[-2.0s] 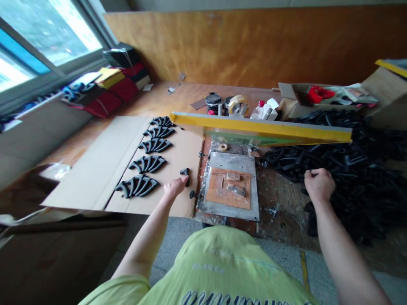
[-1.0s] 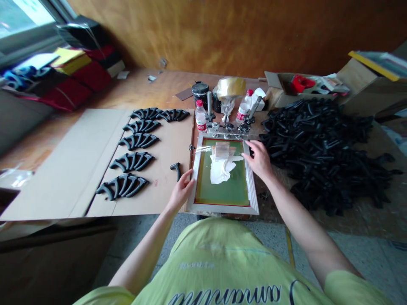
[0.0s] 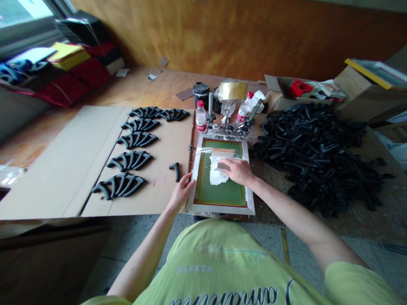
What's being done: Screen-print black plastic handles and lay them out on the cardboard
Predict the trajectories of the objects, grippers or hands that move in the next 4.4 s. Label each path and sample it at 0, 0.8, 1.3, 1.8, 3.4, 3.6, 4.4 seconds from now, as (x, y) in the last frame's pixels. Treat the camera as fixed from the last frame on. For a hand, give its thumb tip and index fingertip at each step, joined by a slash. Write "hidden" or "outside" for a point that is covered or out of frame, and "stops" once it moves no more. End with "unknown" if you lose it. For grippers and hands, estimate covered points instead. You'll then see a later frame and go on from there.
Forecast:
black plastic handle: hidden (221, 170) (193, 171) (169, 172) (170, 176) stops
black plastic handle: hidden hidden hidden (292, 153) hidden hidden (159, 182)
hinged printing screen with green mesh: (221, 174) (233, 119) (233, 119) (233, 119) (220, 173) (221, 173) (233, 151)
ink-stained squeegee: (223, 164) hidden hidden hidden (224, 179) (226, 172) (227, 130)
left hand: (196, 180)/(194, 174) (214, 169)/(218, 174) unknown
right hand: (222, 171)/(218, 165) (225, 173)/(226, 175) (266, 160)/(264, 157) (290, 155)/(288, 152) (226, 178)/(222, 180) (227, 178)/(224, 180) unknown

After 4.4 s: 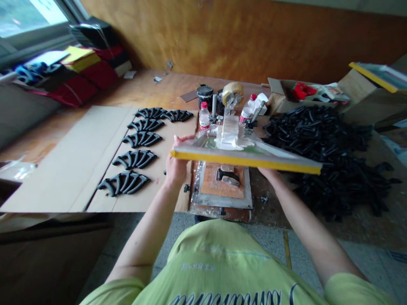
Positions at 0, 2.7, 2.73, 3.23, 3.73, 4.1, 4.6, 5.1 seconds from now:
black plastic handle: hidden hidden hidden hidden (227, 174) (225, 171) (160, 189) (160, 181)
hinged printing screen with green mesh: (235, 151) (222, 172) (222, 172) (221, 172) (236, 145) (253, 116) stops
ink-stained squeegee: (230, 130) (225, 180) (224, 181) (227, 171) (233, 119) stops
left hand: (177, 137)/(194, 141) (198, 182)/(196, 176) (198, 182)/(196, 176) (198, 181)/(197, 176) (180, 131)/(194, 135) (209, 161)/(215, 164) (168, 186)/(169, 192) (173, 177)/(168, 184)

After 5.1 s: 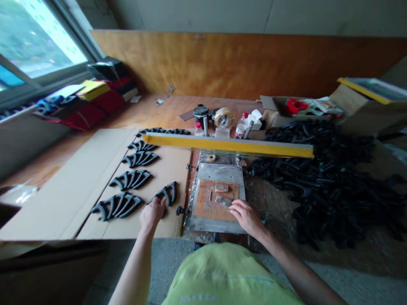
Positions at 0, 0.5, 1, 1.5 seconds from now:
hinged printing screen with green mesh: (226, 146) (218, 156) (203, 169) (203, 169)
left hand: (167, 197)/(163, 204) (180, 187)/(174, 192) unknown
right hand: (233, 209)/(229, 211) (264, 172)/(260, 174) (247, 144)/(250, 142) (254, 145)/(256, 143)

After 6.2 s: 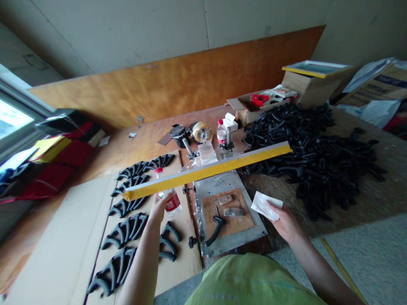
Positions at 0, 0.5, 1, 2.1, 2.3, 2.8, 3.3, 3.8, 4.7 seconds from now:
black plastic handle: (216, 230) (216, 230) (216, 230) (226, 220) (226, 220) (226, 219) (235, 219) (244, 219) (221, 221)
white tissue: (266, 206) (271, 209) (258, 203) (226, 209) (227, 210) (226, 198) (235, 202) (243, 203) (234, 148)
clear bottle with red cap and label: (168, 191) (176, 172) (183, 154) stops
right hand: (268, 203)/(267, 200) (272, 205)/(272, 203) (256, 201)/(257, 199) (227, 214)/(229, 212) (227, 215)/(230, 213) (226, 204)/(227, 204) (233, 209)/(237, 209) (242, 207)/(246, 207) (233, 149)/(234, 147)

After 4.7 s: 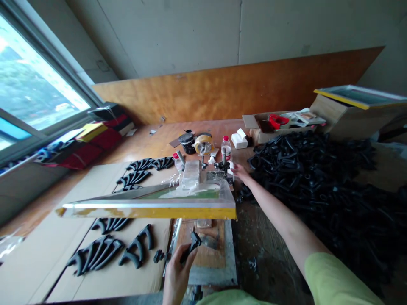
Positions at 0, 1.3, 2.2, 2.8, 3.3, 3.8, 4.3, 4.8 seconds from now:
black plastic handle: (191, 246) (236, 204) (267, 238) hidden hidden hidden hidden hidden
black plastic handle: hidden hidden (261, 190) (203, 228) (197, 229) (198, 228) (196, 229) (193, 232)
left hand: (196, 250)/(194, 249) (239, 212)/(238, 206) (197, 255)/(199, 248) (160, 265)/(167, 257) (143, 248)/(153, 240) (129, 215)/(140, 208) (131, 217)/(141, 210) (131, 222)/(142, 215)
right hand: (230, 169)/(232, 167) (258, 238)/(252, 224) (260, 198)/(260, 190) (209, 233)/(211, 233) (199, 235)/(203, 225) (193, 244)/(197, 227) (197, 237)/(194, 221) (198, 241)/(189, 235)

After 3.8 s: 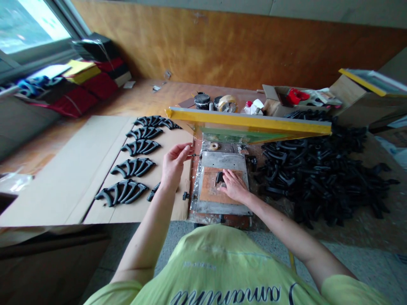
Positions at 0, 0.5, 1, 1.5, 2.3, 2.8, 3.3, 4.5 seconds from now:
hinged printing screen with green mesh: (242, 127) (242, 127) (242, 127) (242, 127) (242, 127) (241, 126) (223, 180) (222, 180)
ink-stained squeegee: (240, 122) (240, 122) (240, 122) (240, 122) (240, 122) (240, 122) (240, 122) (223, 163)
left hand: (190, 147)/(191, 146) (190, 149)/(190, 148) (190, 154)/(191, 153) (190, 156)/(191, 155) (192, 156)/(192, 154) (181, 125)/(191, 126) unknown
right hand: (219, 188)/(221, 177) (224, 183)/(221, 171) (226, 185)/(217, 181) (226, 188)/(222, 192) (222, 185)/(216, 179) (222, 195)/(218, 191) (242, 160)/(245, 147) (224, 169)/(220, 160)

